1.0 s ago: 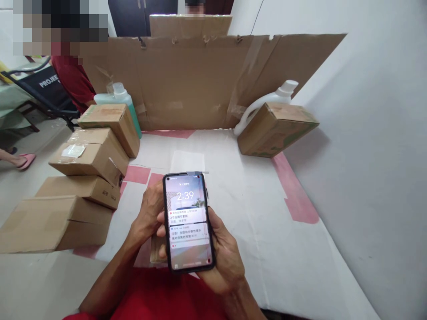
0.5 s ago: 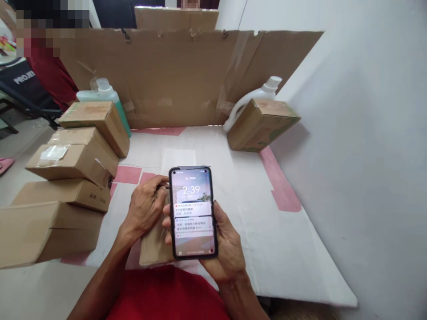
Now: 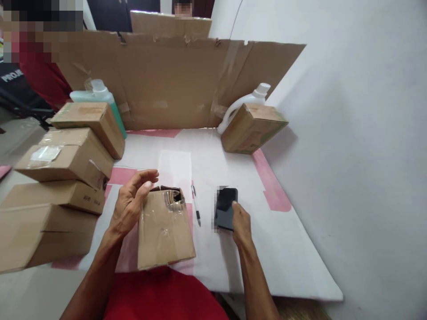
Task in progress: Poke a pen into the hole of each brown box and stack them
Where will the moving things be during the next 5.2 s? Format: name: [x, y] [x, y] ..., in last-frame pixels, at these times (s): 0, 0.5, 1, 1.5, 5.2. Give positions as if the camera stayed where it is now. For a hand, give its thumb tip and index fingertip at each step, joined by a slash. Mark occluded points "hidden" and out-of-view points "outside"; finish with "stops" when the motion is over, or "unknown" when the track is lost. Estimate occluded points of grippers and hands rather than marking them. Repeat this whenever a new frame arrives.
plain brown box with a hole: [165, 227] [167, 225] [171, 213] [174, 217] [109, 160]
brown box with green print: [253, 128] [253, 128] [253, 128] [253, 128] [166, 173]
left hand: [150, 180]/[156, 174] [136, 193]/[148, 193] unknown
right hand: [233, 200]/[229, 209] [232, 212]/[236, 211] [172, 245]/[172, 228] [207, 208]/[191, 197] [191, 183]/[179, 188]

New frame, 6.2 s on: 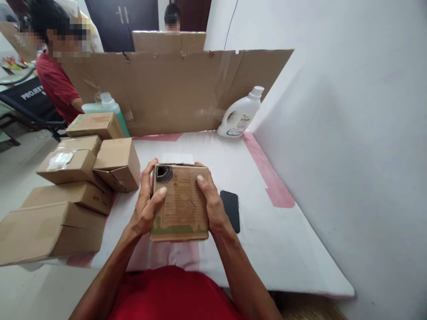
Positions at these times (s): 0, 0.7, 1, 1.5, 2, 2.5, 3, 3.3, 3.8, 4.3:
brown box with green print: [180, 203] [185, 249] [168, 250] [185, 242] [187, 230] [191, 241] [187, 243] [189, 240] [182, 240] [182, 238]
clear pen with black grip: hidden hidden [205, 182] [211, 186] [220, 191] [233, 199] [229, 198] [245, 192] [204, 184] [201, 194]
left hand: [163, 186]/[157, 161] [155, 209]/[159, 190] [145, 209]/[149, 189] [157, 198]/[160, 188] [171, 217]/[157, 184] [179, 229]/[164, 188] [178, 229]/[164, 189] [178, 228]/[163, 188] [173, 218]/[158, 185] [174, 215]/[158, 184]
right hand: [199, 175]/[194, 164] [174, 201]/[182, 185] [144, 199]/[163, 194] [185, 180]/[187, 178] [200, 206]/[203, 212] [195, 200]/[185, 196] [187, 201]/[179, 205] [200, 192]/[193, 197] [204, 191]/[207, 193] [220, 208]/[232, 206]

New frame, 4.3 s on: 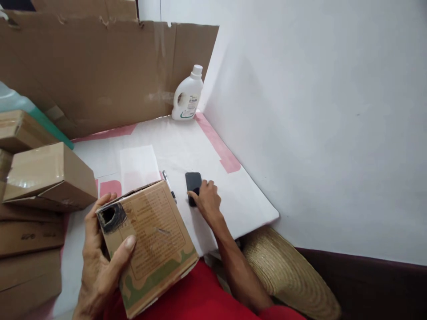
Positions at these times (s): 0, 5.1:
black smartphone: [193, 188] [202, 192]
brown box with green print: [148, 246] [145, 215]
left hand: [133, 227]/[109, 196] [104, 224]/[112, 213]
right hand: [188, 192]/[197, 187] [159, 227]/[166, 190]

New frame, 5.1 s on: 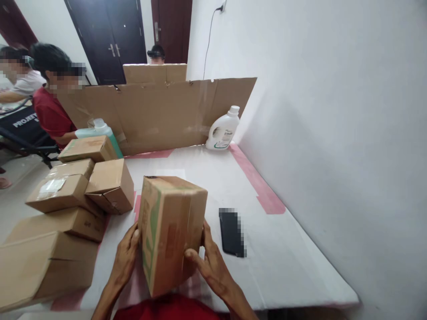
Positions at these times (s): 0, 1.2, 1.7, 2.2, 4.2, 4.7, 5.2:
plain brown box with a hole: [111, 186] [111, 186] [111, 186] [111, 186] [169, 205] [179, 204] [176, 205]
brown box with green print: [172, 231] [232, 148] [237, 142] [236, 141] [233, 143] stops
left hand: [139, 228]/[143, 221] [226, 168]/[209, 154] [237, 153]/[217, 146] [230, 155]/[212, 149] [143, 187]/[150, 192] [152, 200]/[149, 196] [164, 201]/[165, 182]
right hand: [185, 246]/[195, 213] [251, 157]/[238, 157] [250, 145]/[244, 145] unknown

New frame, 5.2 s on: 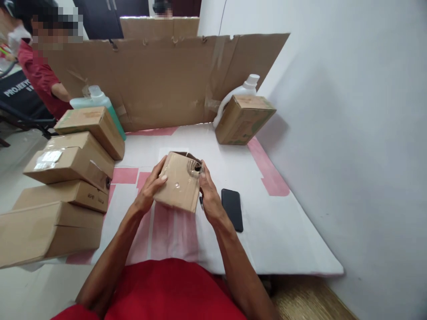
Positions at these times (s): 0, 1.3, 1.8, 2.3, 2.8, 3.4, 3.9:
plain brown box with a hole: [179, 181] [178, 212] [186, 207] [186, 208] [187, 216] [186, 213] [184, 213]
clear pen with black grip: [202, 201] [202, 201] [197, 183] [251, 182] [228, 189] [261, 189] hidden
left hand: [167, 176]/[169, 157] [181, 179]/[179, 176] [183, 173]/[187, 173] [174, 176]/[184, 170] [176, 182]/[187, 174] [173, 182]/[184, 174] [172, 180]/[181, 173]
right hand: [199, 172]/[199, 158] [186, 180]/[180, 170] [197, 195]/[200, 194] [229, 173]/[226, 174] [207, 183]/[203, 182] [232, 182]/[229, 186] unknown

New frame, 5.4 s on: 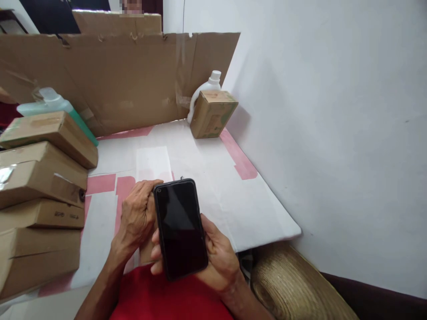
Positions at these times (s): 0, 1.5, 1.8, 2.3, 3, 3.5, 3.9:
black smartphone: [181, 228] [219, 188] [203, 197] [201, 202] [207, 201] stops
plain brown box with a hole: [148, 244] [161, 217] [160, 209] [162, 201] [161, 198] [149, 210] [177, 174]
left hand: [152, 192]/[163, 187] [144, 186]/[156, 178] [145, 179]/[157, 173] [152, 172]/[160, 165] [129, 213]/[132, 200] [109, 230]/[113, 213] [166, 214]/[150, 186]
right hand: [196, 209]/[160, 229] [230, 179]/[205, 180] [206, 188]/[206, 198] [208, 196]/[206, 196] [184, 201]/[187, 185] [186, 202]/[175, 199] unknown

